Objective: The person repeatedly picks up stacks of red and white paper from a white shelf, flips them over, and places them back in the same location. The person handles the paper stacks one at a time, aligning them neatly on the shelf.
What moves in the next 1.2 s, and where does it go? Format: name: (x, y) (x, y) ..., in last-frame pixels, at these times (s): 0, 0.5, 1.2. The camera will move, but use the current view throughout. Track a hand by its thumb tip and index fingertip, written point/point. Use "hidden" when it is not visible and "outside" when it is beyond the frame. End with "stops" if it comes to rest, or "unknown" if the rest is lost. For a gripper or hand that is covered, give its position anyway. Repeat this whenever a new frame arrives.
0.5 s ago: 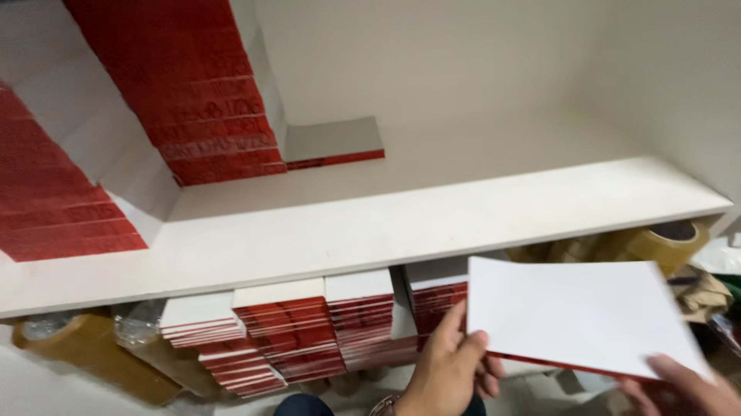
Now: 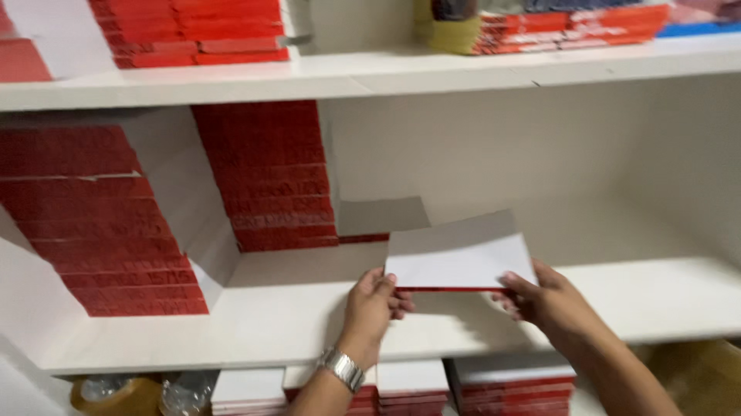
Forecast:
white paper pad with red spine: (459, 254) (387, 216) (375, 209)
left hand: (392, 277)/(396, 274) (346, 237)/(346, 229) (369, 246)/(362, 223)
right hand: (505, 278)/(504, 277) (418, 227)/(427, 222) (403, 220)/(426, 210)

